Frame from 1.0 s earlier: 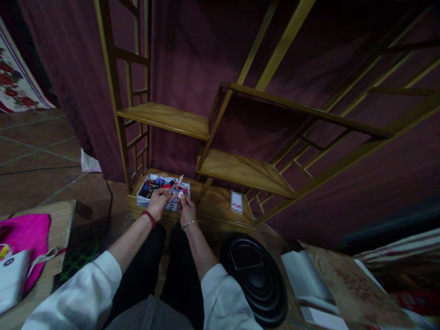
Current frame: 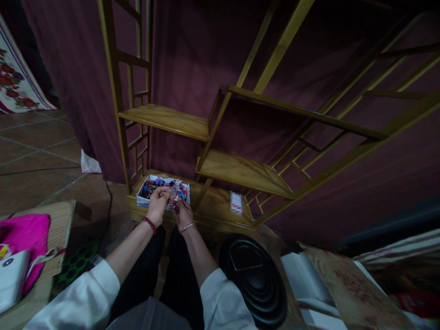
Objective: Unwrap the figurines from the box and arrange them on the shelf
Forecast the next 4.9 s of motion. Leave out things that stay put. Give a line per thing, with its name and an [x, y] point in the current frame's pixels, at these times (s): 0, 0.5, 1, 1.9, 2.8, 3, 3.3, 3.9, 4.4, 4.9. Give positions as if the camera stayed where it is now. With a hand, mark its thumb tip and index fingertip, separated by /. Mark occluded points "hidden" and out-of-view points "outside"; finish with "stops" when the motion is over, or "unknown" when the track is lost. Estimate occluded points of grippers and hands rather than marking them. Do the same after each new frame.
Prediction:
clear crystal deer figurine: [174, 196] [173, 197] [175, 200] [177, 207] [176, 207] [177, 207] [179, 209] [174, 213] stops
left hand: [173, 191]/[169, 190] [176, 192]/[171, 191] [176, 193]/[174, 193] [178, 198]/[180, 192] [178, 199]/[183, 195] [179, 199]/[183, 196] [180, 200]/[184, 194] [173, 206]/[182, 203] [177, 206]/[181, 202] [178, 208]/[181, 207]

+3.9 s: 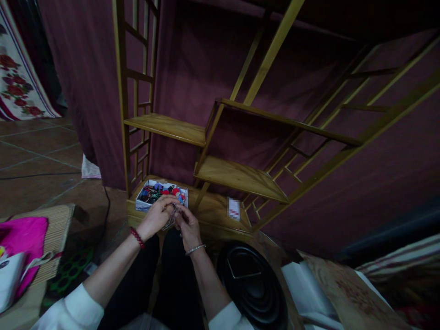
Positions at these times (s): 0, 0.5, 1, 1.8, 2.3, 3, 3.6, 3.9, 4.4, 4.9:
clear crystal deer figurine: [173, 214] [173, 215] [175, 215] [181, 213] [184, 210] [189, 210] [195, 207] [197, 210] [203, 210] [210, 208]
left hand: [171, 207]/[180, 204] [175, 207]/[179, 204] [176, 209]/[179, 208] [181, 207]/[182, 204] [183, 205]/[183, 202] [186, 208]/[189, 202] [195, 211]/[196, 196] [198, 216]/[203, 198] [203, 220]/[211, 204] [213, 218]/[219, 200]
right hand: [175, 213]/[175, 206] [177, 214]/[177, 207] [175, 216]/[176, 208] [182, 217]/[184, 206] [188, 215]/[188, 220] [198, 216]/[188, 222] [206, 215]/[198, 223] [208, 215]/[200, 224] [210, 217]/[204, 224] [211, 217]/[208, 226]

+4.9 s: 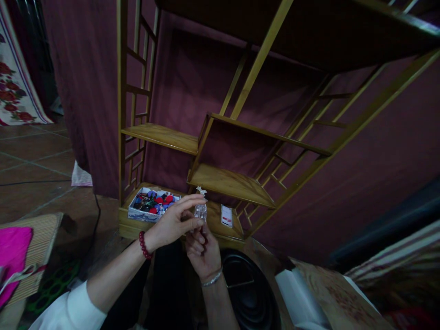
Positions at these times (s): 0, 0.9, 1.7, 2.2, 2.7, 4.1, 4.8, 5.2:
clear crystal deer figurine: [200, 212] [218, 211] [219, 203] [222, 204] [225, 203] [248, 184] [261, 179] [276, 179]
left hand: [202, 220]/[208, 203] [208, 209]/[216, 202] [204, 207]/[211, 204] [214, 204]/[219, 204] [226, 203]/[221, 207] [254, 199]/[253, 204] [269, 191]/[264, 196] [279, 194]/[268, 186]
right hand: [202, 221]/[199, 229] [216, 225]/[216, 236] [213, 219]/[214, 224] [218, 214]/[216, 220] [226, 211]/[222, 215] [257, 187]/[250, 184] [259, 194]/[256, 189] [271, 192]/[266, 188]

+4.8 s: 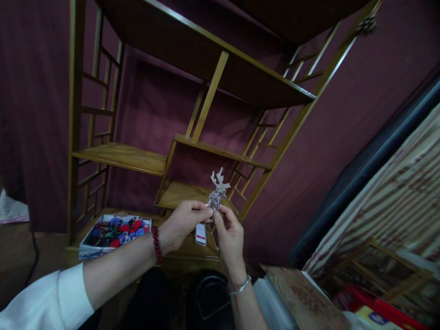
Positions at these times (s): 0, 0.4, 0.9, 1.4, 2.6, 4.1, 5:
clear crystal deer figurine: [215, 199] [228, 197] [235, 191] [255, 175] [271, 132] [256, 143] [250, 141]
left hand: [219, 212]/[216, 215] [228, 212]/[221, 205] [236, 205]/[232, 188] [247, 186]/[252, 171] [264, 145]/[272, 140] [256, 147]/[257, 150] [252, 145]/[252, 150]
right hand: [215, 213]/[213, 208] [225, 209]/[223, 205] [231, 202]/[230, 198] [251, 185]/[251, 182] [263, 141]/[265, 143] [248, 151]/[253, 153] [245, 151]/[249, 151]

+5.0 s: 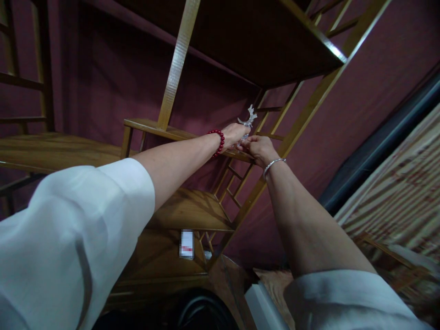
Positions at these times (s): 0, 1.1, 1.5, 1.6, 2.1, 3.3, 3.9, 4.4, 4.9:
dark green figurine: hidden hidden hidden hidden hidden hidden [61, 259] [76, 250] [65, 260]
right hand: [239, 142]/[244, 142] [234, 141]/[242, 141] [235, 144]/[242, 142] [237, 145]/[244, 143] [253, 150]/[253, 150] [74, 272]/[68, 269] [77, 271]/[70, 271] [64, 272]/[77, 256] unknown

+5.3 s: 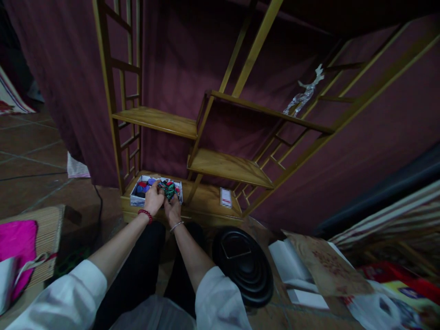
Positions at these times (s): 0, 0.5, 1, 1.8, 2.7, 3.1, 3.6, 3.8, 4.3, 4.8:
dark green figurine: [169, 190] [170, 192] [172, 194] [171, 194] [175, 186] [175, 182] [175, 179] [174, 177] stops
left hand: [161, 190]/[161, 180] [161, 191]/[163, 183] [163, 192]/[164, 184] [162, 193]/[164, 183] [160, 188]/[163, 184] [163, 185]/[163, 186] [163, 182]/[164, 181] [162, 182]/[163, 180] [159, 183]/[161, 177] [170, 185]/[171, 180]
right hand: [165, 196]/[167, 194] [165, 198]/[167, 198] [167, 200]/[169, 200] [167, 201]/[168, 200] [175, 193]/[176, 189] [176, 188]/[174, 187] [176, 184]/[175, 184] [175, 183]/[175, 183] [174, 182]/[174, 179] [172, 183]/[177, 175]

